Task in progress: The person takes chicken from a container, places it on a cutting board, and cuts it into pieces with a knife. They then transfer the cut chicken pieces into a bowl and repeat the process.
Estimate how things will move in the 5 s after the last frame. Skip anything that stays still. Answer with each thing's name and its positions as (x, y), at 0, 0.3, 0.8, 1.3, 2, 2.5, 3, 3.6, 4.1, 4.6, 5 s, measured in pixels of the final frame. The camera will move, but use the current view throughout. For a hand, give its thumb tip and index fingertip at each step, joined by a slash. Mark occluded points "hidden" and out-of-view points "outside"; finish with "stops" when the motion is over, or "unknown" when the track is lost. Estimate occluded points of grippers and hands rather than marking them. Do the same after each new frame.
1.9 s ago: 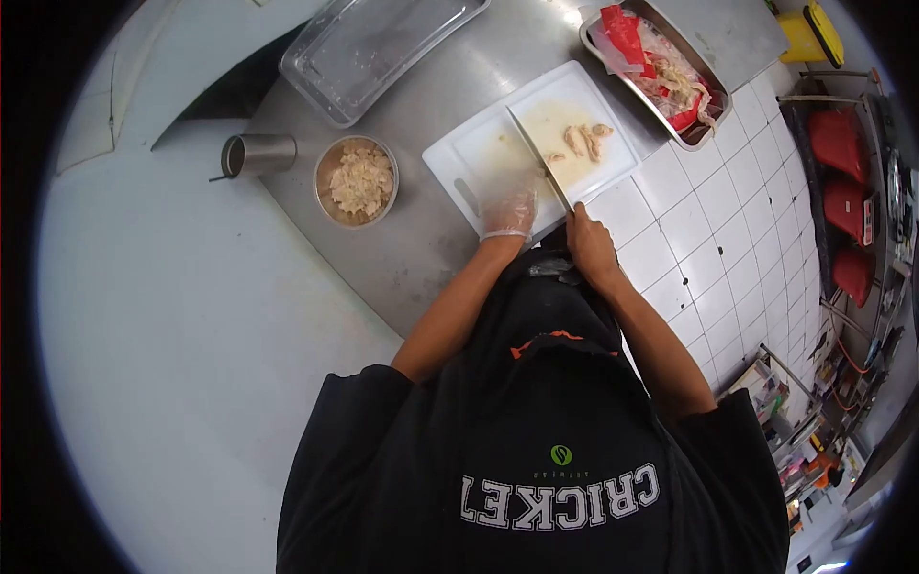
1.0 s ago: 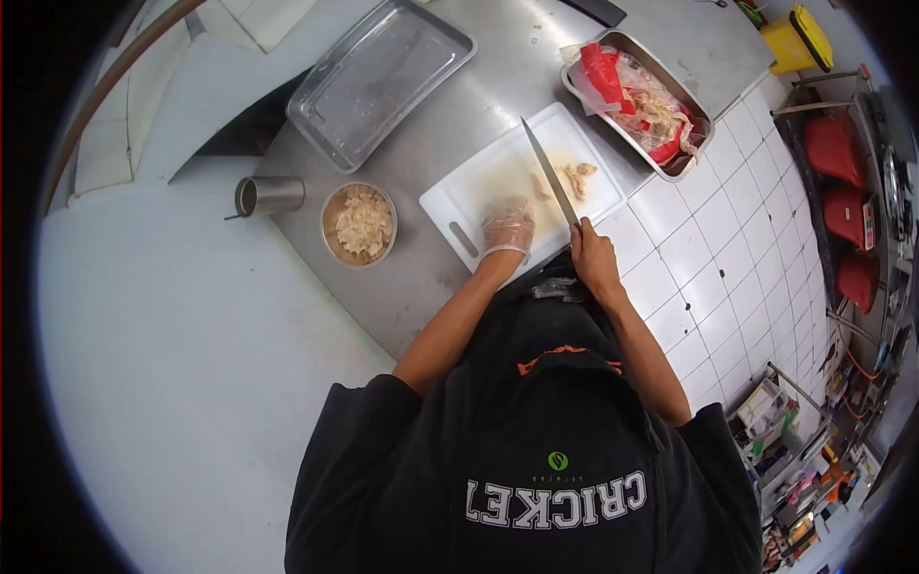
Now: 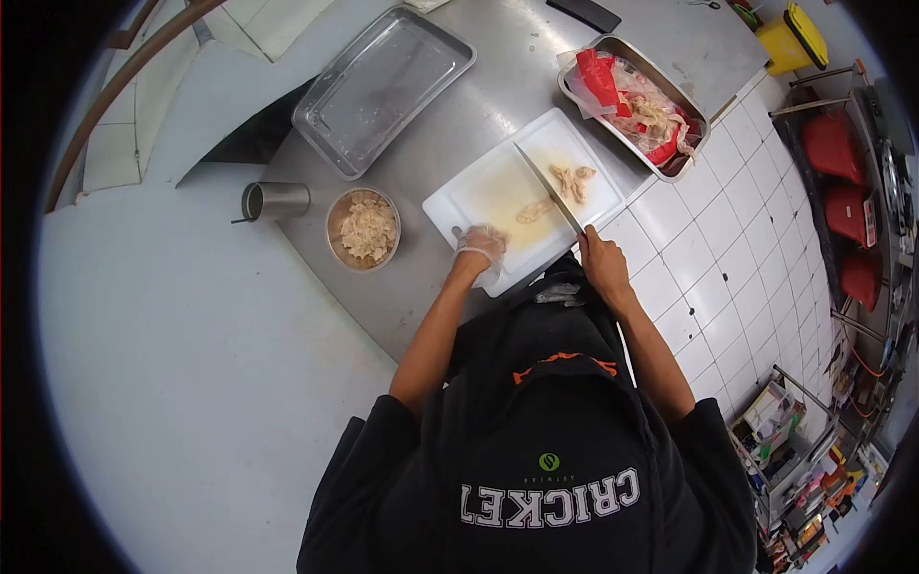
long kitchen knife: (556, 198) (553, 228) (519, 183) (604, 207) (605, 212) (601, 204) (677, 248) (702, 245) (622, 189) (564, 198) (515, 166)
raw chicken pieces: (567, 184) (567, 184) (567, 184) (565, 185) (537, 195) (357, 219) hidden hidden hidden hidden hidden
raw chicken strip: hidden hidden hidden hidden hidden hidden hidden hidden (544, 190) (534, 202) (533, 206)
left hand: (504, 235)/(500, 244) (527, 231)/(533, 217) (518, 235)/(520, 220) (542, 217)/(535, 205) (551, 199)/(545, 194) (382, 225)/(370, 211) (663, 124)/(664, 122) (704, 134)/(698, 127) (546, 190)/(541, 201) (520, 222)/(516, 226) (527, 241)/(523, 243)
right hand: (581, 238)/(589, 238) (578, 265)/(586, 262) (546, 226)/(555, 223) (615, 248)/(622, 249) (613, 254)/(615, 258) (608, 244)/(611, 248) (657, 281)/(654, 287) (682, 279)/(680, 285) (632, 232)/(636, 236) (590, 240)/(597, 236) (550, 210)/(554, 203)

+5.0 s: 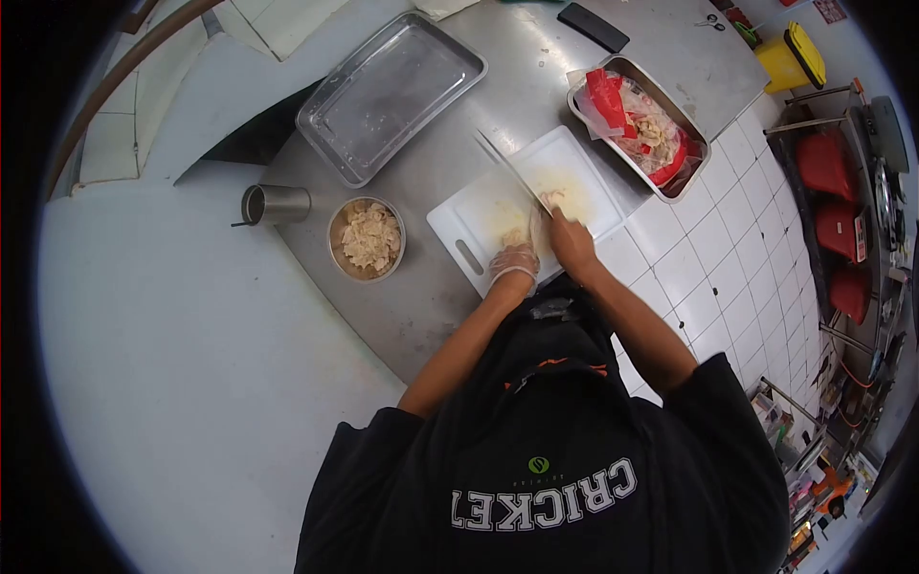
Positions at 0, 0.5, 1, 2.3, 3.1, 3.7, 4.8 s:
long kitchen knife: (521, 182) (566, 235) (538, 185) (567, 237) (558, 197) (564, 203) (603, 200)
raw chicken strip: (537, 222) (541, 229) (540, 231) (552, 222) (543, 217) (524, 233) (587, 215)
left hand: (531, 257)/(525, 258) (529, 252)/(523, 254) (529, 249)/(515, 247) (544, 234)/(535, 240) (537, 233)/(528, 239) (474, 241)/(467, 238) (576, 187)/(581, 194)
right hand: (554, 227)/(558, 220) (593, 268)/(599, 265) (559, 220)/(567, 218) (586, 277)/(593, 275) (576, 238)/(584, 231) (576, 254)/(580, 242) (601, 234)/(605, 222)

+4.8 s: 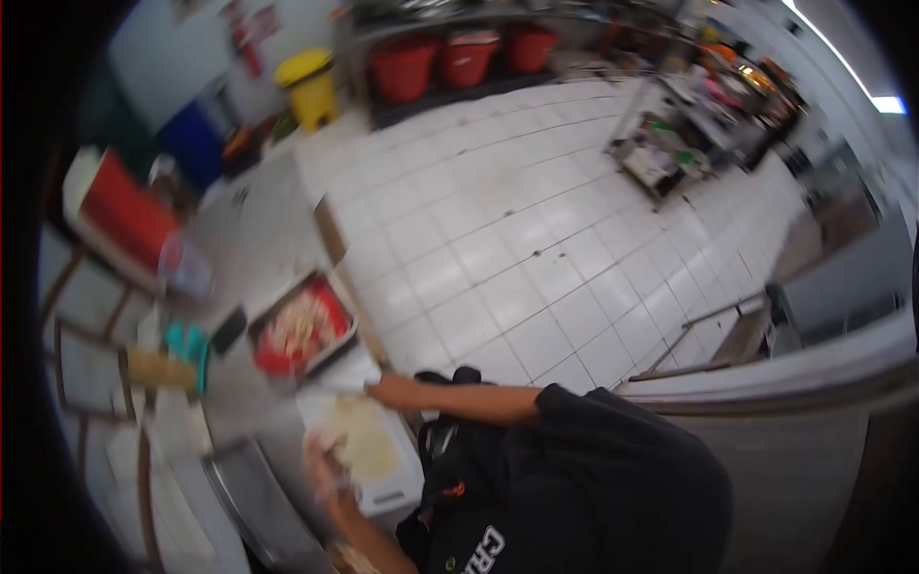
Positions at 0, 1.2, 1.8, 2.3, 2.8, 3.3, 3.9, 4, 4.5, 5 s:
long kitchen knife: (347, 389) (324, 451) (366, 438) (361, 440) (362, 439) (362, 439) (372, 442) (375, 440) (386, 450) (350, 464)
raw chicken strip: (336, 430) (364, 420) (372, 453) (370, 450) (375, 453) (379, 456) (376, 455) (374, 452) stops
left hand: (309, 440)/(321, 430) (388, 452)/(385, 449) (381, 466)/(387, 466) (371, 468)/(374, 471) (385, 473)/(388, 480) (388, 476)/(395, 484) (389, 487)/(395, 492) (394, 487)/(400, 489) (410, 479)/(417, 481) (410, 475)/(418, 479)
right hand: (376, 396)/(369, 388) (354, 444)/(354, 437) (402, 431)/(401, 422) (407, 432)/(400, 426) (401, 432)/(398, 425) (401, 432)/(398, 425) (406, 434)/(400, 431) (404, 435)/(401, 430) (421, 439)/(421, 430) (382, 454)/(383, 447)

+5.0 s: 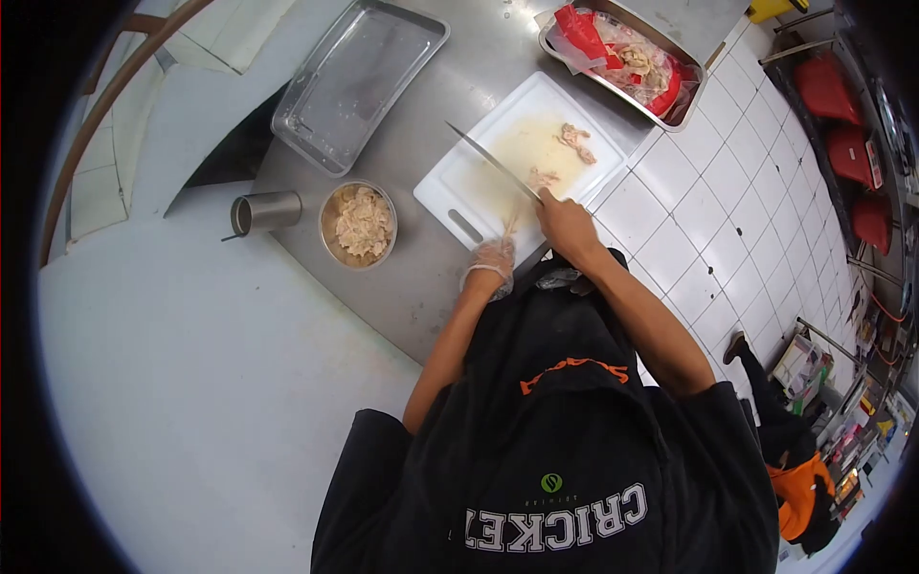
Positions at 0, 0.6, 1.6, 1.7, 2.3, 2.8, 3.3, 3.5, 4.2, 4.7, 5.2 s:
long kitchen knife: (503, 168) (588, 144) (510, 131) (504, 122) (561, 172) (580, 155) (552, 178) (555, 189) (528, 173) (605, 180) (630, 189)
raw chicken strip: (531, 189) (548, 174) (569, 151) (569, 151) (538, 178) (530, 183) (540, 177) (570, 147) (570, 147) (557, 159) (548, 146)
left hand: (511, 241)/(504, 248) (548, 179)/(544, 184) (536, 218)/(531, 216) (536, 211)/(532, 212) (522, 214)/(520, 223) (524, 187)/(522, 193) (520, 231)/(514, 230) (507, 218)/(510, 217) (510, 198)/(510, 193) (545, 197)/(542, 154) (552, 172)/(559, 151)
right hand: (538, 205)/(546, 203) (609, 197)/(616, 201) (541, 172)/(546, 168) (537, 164)/(543, 162) (585, 217)/(593, 215) (602, 209)/(609, 212) (589, 223)/(598, 223) (592, 234)/(600, 234) (560, 217)/(568, 215) (624, 227)/(630, 229) (627, 230)/(626, 230)

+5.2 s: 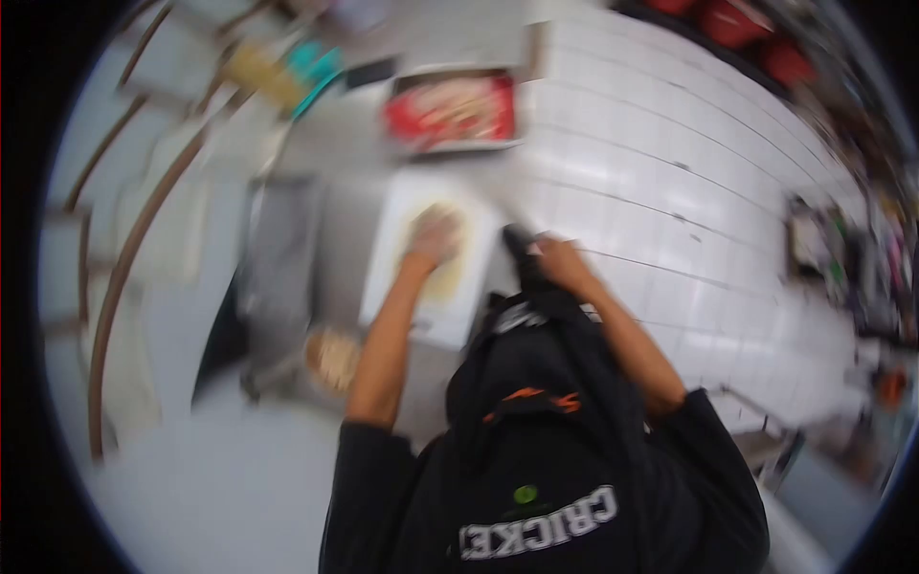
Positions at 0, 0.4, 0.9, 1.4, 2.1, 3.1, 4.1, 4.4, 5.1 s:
long kitchen knife: (514, 215) (521, 228) (537, 217) (559, 214) (600, 165) (443, 200) (439, 240) (448, 238) (449, 249)
raw chicken strip: (438, 222) (441, 232) (304, 337) hidden hidden hidden hidden hidden hidden
raw chicken strips: hidden hidden hidden hidden hidden (421, 286) (433, 283) (424, 262) (439, 273)
left hand: (455, 240)/(452, 219) (451, 243)/(439, 232) (321, 349)/(313, 332) (335, 279)/(333, 274) (455, 107)/(458, 95) (397, 275)/(402, 266) (419, 290)/(413, 295) (432, 274)/(423, 266) (443, 280)/(439, 284)
right hand: (531, 250)/(533, 250) (539, 261)/(540, 256) (558, 253)/(562, 254) (575, 249)/(584, 253) (606, 205)/(612, 212) (482, 218)/(489, 215) (485, 250)/(493, 244) (492, 254)/(502, 248) (492, 258)/(501, 252)

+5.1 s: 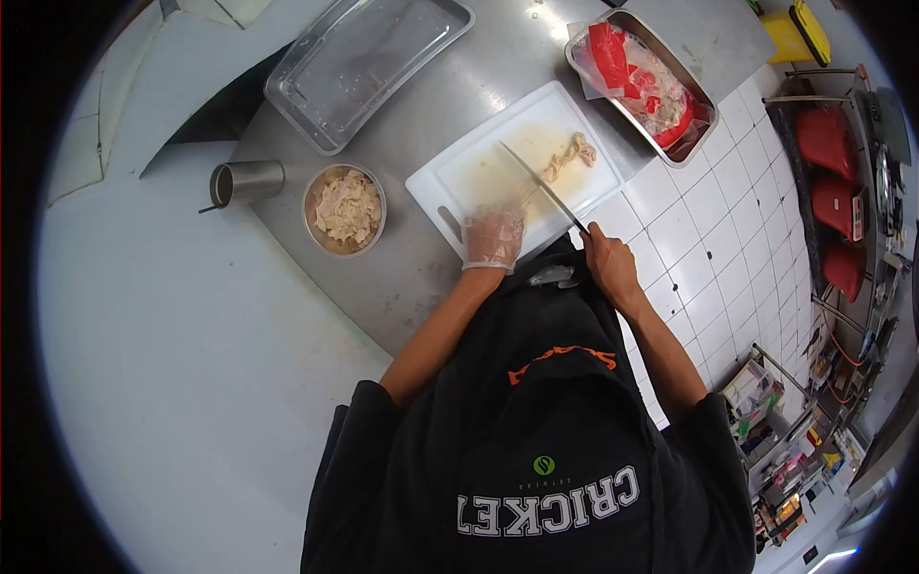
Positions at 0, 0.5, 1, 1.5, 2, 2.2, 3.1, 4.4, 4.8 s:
long kitchen knife: (551, 194) (548, 203) (547, 191) (552, 187) (488, 147) (493, 148) (529, 185) (553, 155) (529, 182)
raw chicken strips: (523, 205) (501, 187) (501, 188) (515, 196) (528, 189) (521, 182) (500, 210) (509, 208) (500, 201)
left hand: (523, 216)/(512, 214) (511, 186)/(507, 184) (508, 164)/(505, 160) (501, 202)/(494, 185) (520, 208)/(511, 213) (509, 203)/(502, 204) (477, 210)/(464, 202) (501, 169)/(507, 157) (493, 203)/(481, 189)
right hand: (584, 236)/(594, 237) (561, 259)/(564, 240) (560, 237)/(566, 232) (581, 234)/(585, 228) (524, 190)/(531, 186) (526, 186)/(534, 181) (560, 232)/(569, 231) (575, 209)/(582, 215) (560, 221)/(568, 224)

